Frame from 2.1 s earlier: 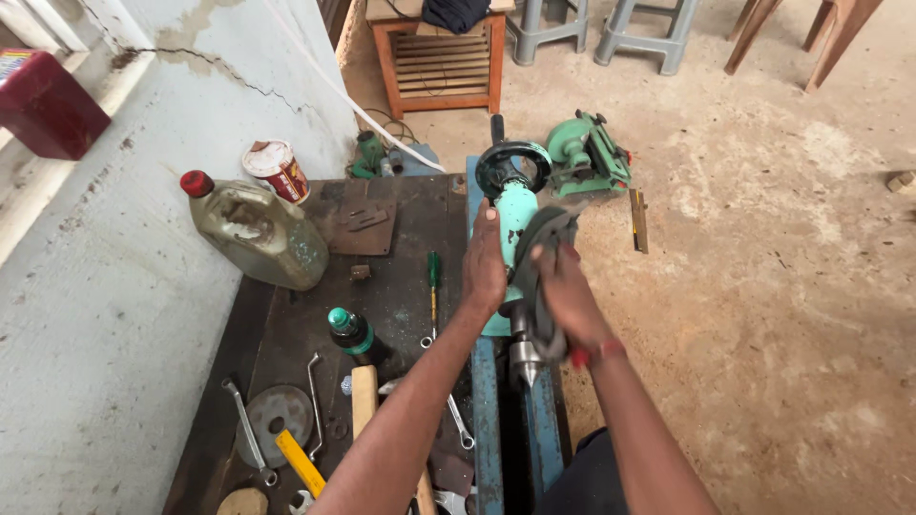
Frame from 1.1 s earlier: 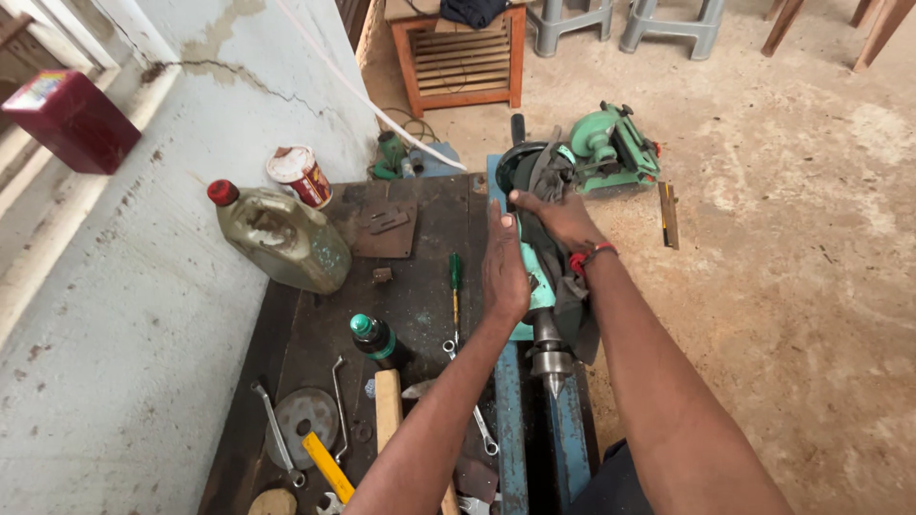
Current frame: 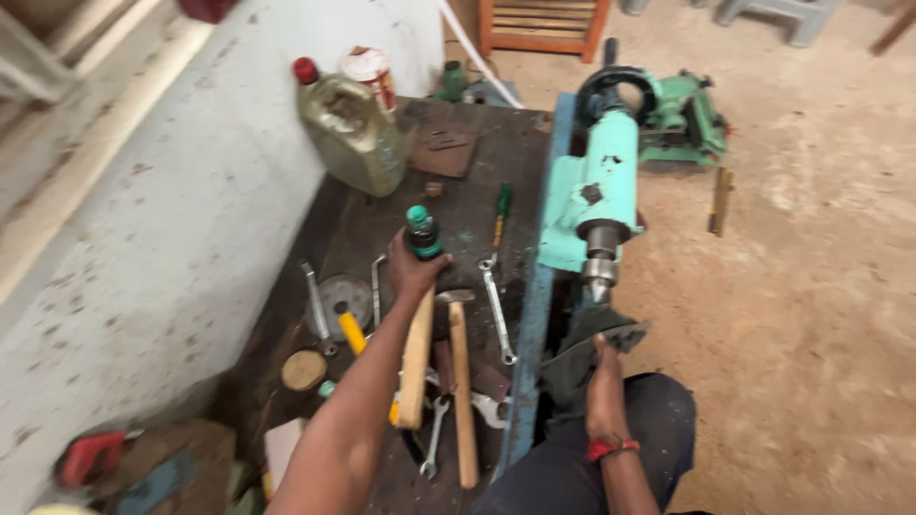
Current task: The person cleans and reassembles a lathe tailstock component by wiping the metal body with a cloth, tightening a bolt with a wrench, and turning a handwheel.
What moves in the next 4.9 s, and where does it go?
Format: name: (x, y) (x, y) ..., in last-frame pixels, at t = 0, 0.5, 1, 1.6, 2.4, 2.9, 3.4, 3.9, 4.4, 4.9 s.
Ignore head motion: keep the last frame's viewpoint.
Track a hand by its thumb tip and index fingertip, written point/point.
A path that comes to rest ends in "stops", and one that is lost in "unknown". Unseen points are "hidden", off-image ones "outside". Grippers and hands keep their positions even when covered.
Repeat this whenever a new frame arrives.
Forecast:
dark grey cloth: (584, 351) (541, 234) (553, 324) (538, 302) (566, 350) (536, 322) (532, 323) (530, 324) (528, 324) (540, 348)
dark oil bottle with teal cap: (422, 239) (449, 235) (514, 297) (491, 268) (490, 205) (553, 117) (545, 100) stops
left hand: (445, 255)/(401, 230) (476, 248)/(450, 228) (530, 312)/(525, 263) (508, 287)/(512, 242) (522, 218)/(502, 185) (563, 156)/(574, 92) (558, 136)/(579, 83) (557, 132)/(581, 83) (558, 127)/(586, 81) (562, 129)/(588, 89)
right hand: (598, 340)/(592, 347) (509, 278)/(511, 264) (540, 236)/(547, 260) (581, 289)/(574, 293) (559, 330)/(553, 329) (513, 357)/(529, 327) (513, 349)/(526, 329) (515, 351)/(528, 331) (522, 358)/(530, 326) (597, 238)/(659, 219)

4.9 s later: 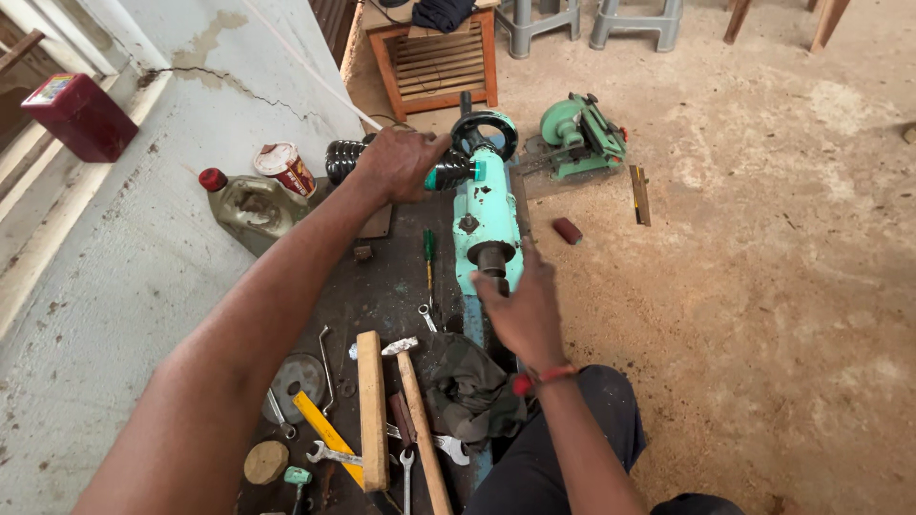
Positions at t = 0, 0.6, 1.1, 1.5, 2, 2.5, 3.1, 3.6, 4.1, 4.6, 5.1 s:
left hand: (427, 187)/(436, 149) (424, 184)/(437, 149) (424, 178)/(438, 145) (422, 170)/(439, 140) (421, 167)/(438, 140) (418, 165)/(435, 140) stops
right hand: (480, 272)/(527, 239) (469, 260)/(517, 217) stops

